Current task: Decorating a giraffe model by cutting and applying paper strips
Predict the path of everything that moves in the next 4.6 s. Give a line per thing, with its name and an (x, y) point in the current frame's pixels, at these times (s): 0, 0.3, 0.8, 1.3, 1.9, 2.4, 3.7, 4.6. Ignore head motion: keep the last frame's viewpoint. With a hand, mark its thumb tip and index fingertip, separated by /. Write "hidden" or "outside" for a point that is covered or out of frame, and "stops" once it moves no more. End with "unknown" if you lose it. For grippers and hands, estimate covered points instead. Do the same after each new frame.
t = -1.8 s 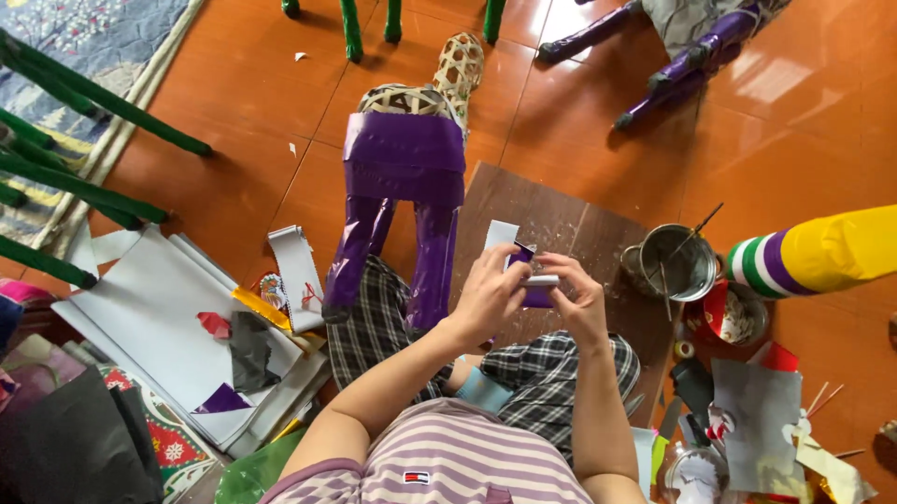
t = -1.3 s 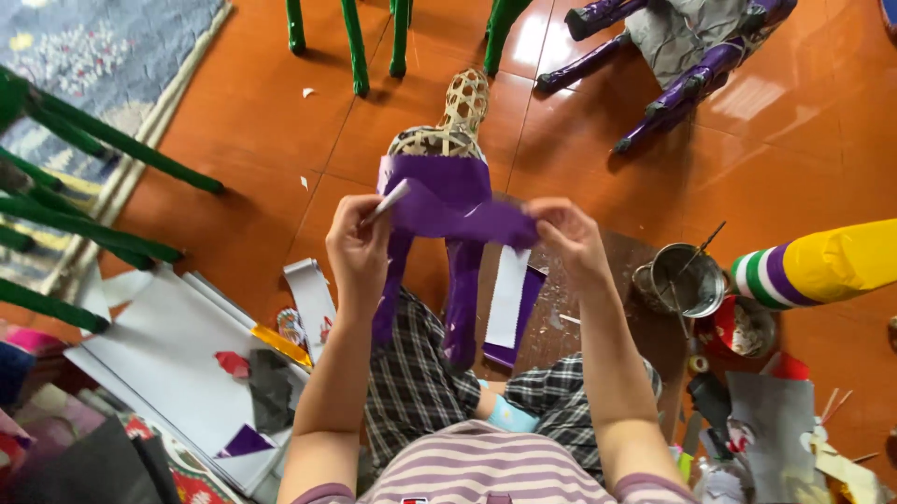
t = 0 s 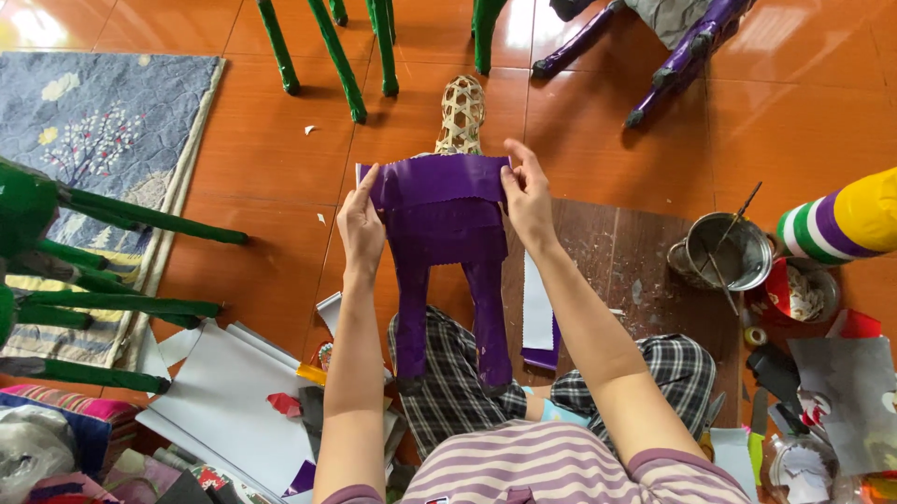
purple bamboo giraffe model: (444, 221) (447, 217) (451, 216) (453, 213) (447, 208) (447, 202) (451, 202) (437, 216)
purple paper strip with white back: (436, 181) (444, 180) (450, 185) (460, 183) (454, 178) (447, 171) (442, 175) (419, 186)
wooden glue brush: (723, 283) (723, 283) (723, 283) (723, 283) (723, 283) (723, 283) (696, 274) (510, 302)
left hand: (366, 194)/(374, 164) (373, 194)/(379, 168) (384, 198)/(392, 176) (393, 201)/(400, 180) (388, 205)/(393, 184) (374, 202)/(374, 180) (344, 253)/(346, 238) (514, 231)/(508, 208)
right hand: (506, 169)/(505, 147) (503, 173)/(500, 156) (505, 180)/(499, 173) (506, 186)/(503, 175) (512, 185)/(500, 165) (512, 189)/(508, 162) (684, 303)/(686, 295) (542, 343)/(533, 339)

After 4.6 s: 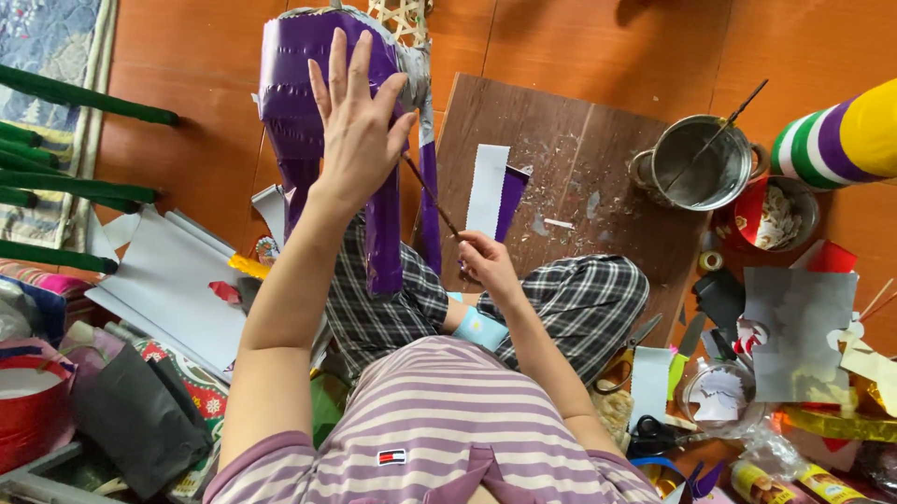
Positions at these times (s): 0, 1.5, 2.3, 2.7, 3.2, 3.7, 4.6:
purple bamboo giraffe model: (329, 91) (317, 100) (327, 113) (327, 112) (341, 107) (346, 107) (333, 106)
purple paper strip with white back: (301, 49) (306, 64) (317, 74) (319, 74) (342, 71) (348, 70) (332, 69)
wooden glue brush: (432, 199) (687, 196) (675, 208) stops
left hand: (413, 114)/(404, 83) (317, 186)/(308, 151) (373, 227)/(360, 195) (375, 233)/(359, 197) (384, 230)/(375, 202) (392, 238)/(379, 202) (205, 130)/(207, 98)
right hand: (463, 244)/(455, 239) (686, 231)/(693, 221) (387, 177)/(389, 175) (437, 154)/(427, 146) (412, 113)/(399, 136) (409, 119)/(404, 113) (388, 123)/(392, 128)

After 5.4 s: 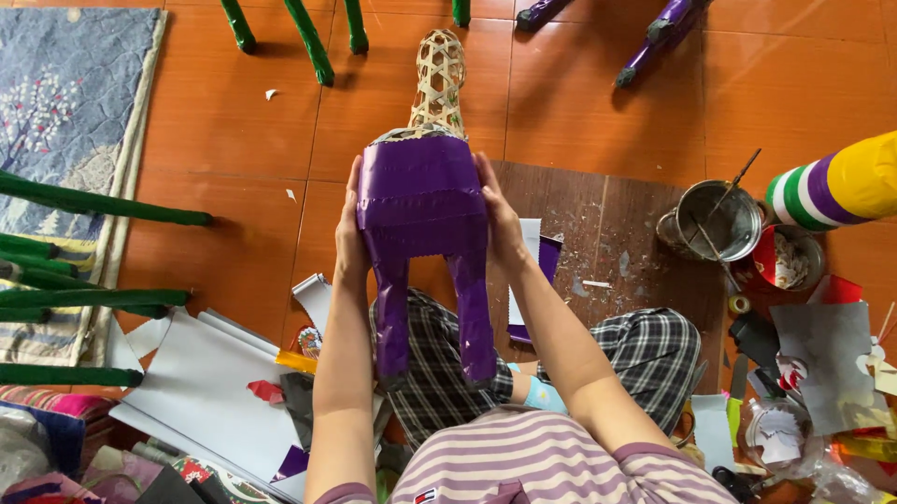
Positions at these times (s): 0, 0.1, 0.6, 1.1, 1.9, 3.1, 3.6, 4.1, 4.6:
purple bamboo giraffe model: (422, 196) (421, 196) (416, 201) (415, 203) (445, 188) (588, 132) (580, 150) (581, 110) (581, 110)
purple paper strip with white back: (418, 167) (417, 167) (412, 172) (409, 173) (420, 139) hidden hidden hidden hidden
purple paper strip with white back: (528, 252) (528, 252) (528, 252) (528, 252) (528, 252) (528, 252) (528, 252) (526, 248) (512, 277)
left hand: (354, 189)/(358, 155) (350, 187)/(356, 155) (343, 190)/(353, 167) (337, 195)/(345, 179) (401, 323)/(388, 277) (554, 205)/(540, 183) (502, 251)/(489, 232) (492, 278)/(490, 280) (502, 294)/(490, 289)
right hand: (482, 188)/(480, 151) (493, 178)/(490, 142) (469, 193)/(462, 156) (473, 195)/(465, 161) (466, 339)/(466, 275) (561, 237)/(568, 220) (559, 268)/(565, 254) (517, 292)/(516, 291) (531, 304)/(534, 297)

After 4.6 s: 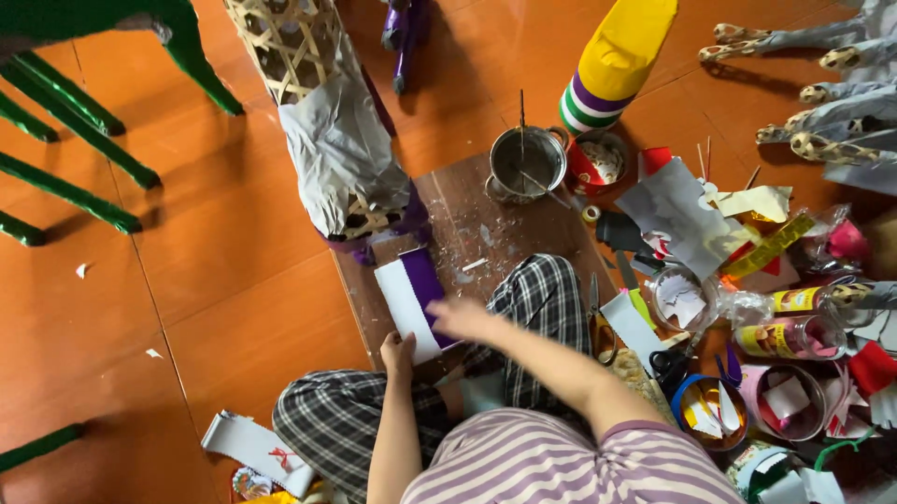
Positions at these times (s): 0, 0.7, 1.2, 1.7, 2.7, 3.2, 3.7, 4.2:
purple paper strip with white back: (406, 311) (414, 303) (401, 306) (389, 316) (387, 307) (404, 319) (411, 317) (413, 315)
wooden glue brush: (548, 190) (511, 195) (502, 200) (398, 307) (433, 380) (399, 304) (400, 305) (515, 205)
left hand: (414, 327)/(403, 328) (399, 329)/(398, 324) (413, 329)/(404, 326) (415, 339)/(405, 332) (409, 330)/(409, 339) (430, 344)/(423, 346) (462, 370)/(434, 346) (420, 335)/(420, 329)
right hand: (436, 323)/(437, 315) (514, 223)/(521, 214) (513, 233)/(504, 234) (442, 318)/(428, 309) (483, 391)/(465, 376) (439, 325)/(425, 311) (438, 323)/(423, 313) (539, 236)/(533, 223)

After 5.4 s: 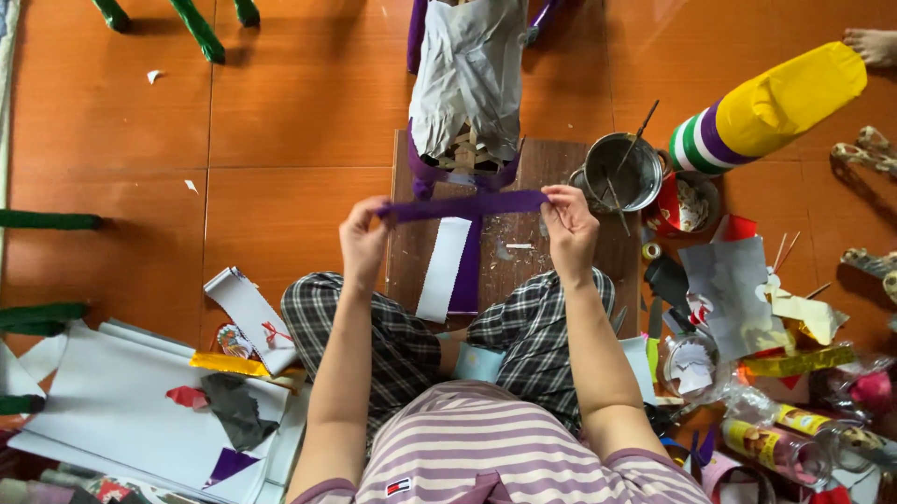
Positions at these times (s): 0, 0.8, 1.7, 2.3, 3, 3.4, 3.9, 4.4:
purple paper strip with white back: (465, 206) (467, 168) (464, 165) (463, 164) (466, 154) (467, 152) (459, 158) (459, 158)
purple paper strip with white back: (443, 269) (443, 269) (443, 269) (443, 269) (443, 269) (443, 269) (443, 269) (436, 245)
left hand: (400, 218)/(396, 210) (390, 137)/(400, 133) (404, 119)/(413, 128) (409, 129)/(415, 116) (409, 142)/(407, 110) (413, 131)/(413, 106) (391, 215)/(392, 211) (431, 261)/(437, 273)
right hand: (541, 203)/(541, 201) (541, 161)/(526, 170) (533, 136)/(517, 146) (525, 125)/(504, 159) (515, 154)/(524, 122) (516, 150)/(502, 146) (483, 231)/(485, 226) (438, 288)/(440, 277)

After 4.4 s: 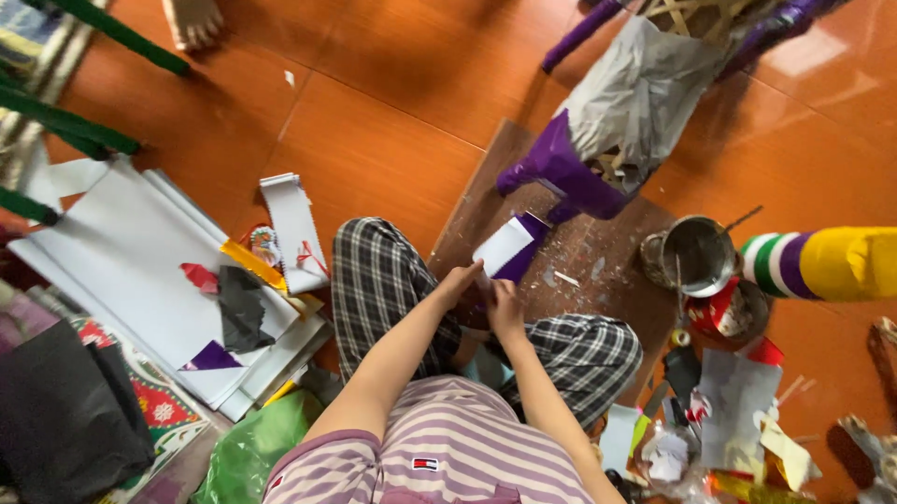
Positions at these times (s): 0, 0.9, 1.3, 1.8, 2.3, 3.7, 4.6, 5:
wooden glue brush: (680, 287) (692, 272) (678, 270) (669, 265) (693, 293) (497, 338) (502, 238) (516, 245)
left hand: (488, 262)/(484, 275) (500, 288)/(492, 272) (483, 275)/(473, 263) (476, 277)/(471, 263) (481, 277)/(477, 264) (486, 269)/(488, 268) (502, 308)/(489, 287) (509, 323)/(497, 293)
right hand: (484, 290)/(490, 281) (677, 299)/(693, 279) (661, 299)/(669, 295) (655, 293)/(632, 286) (667, 319)/(653, 303) (521, 363)/(513, 344) (515, 276)/(507, 257) (527, 282)/(520, 263)

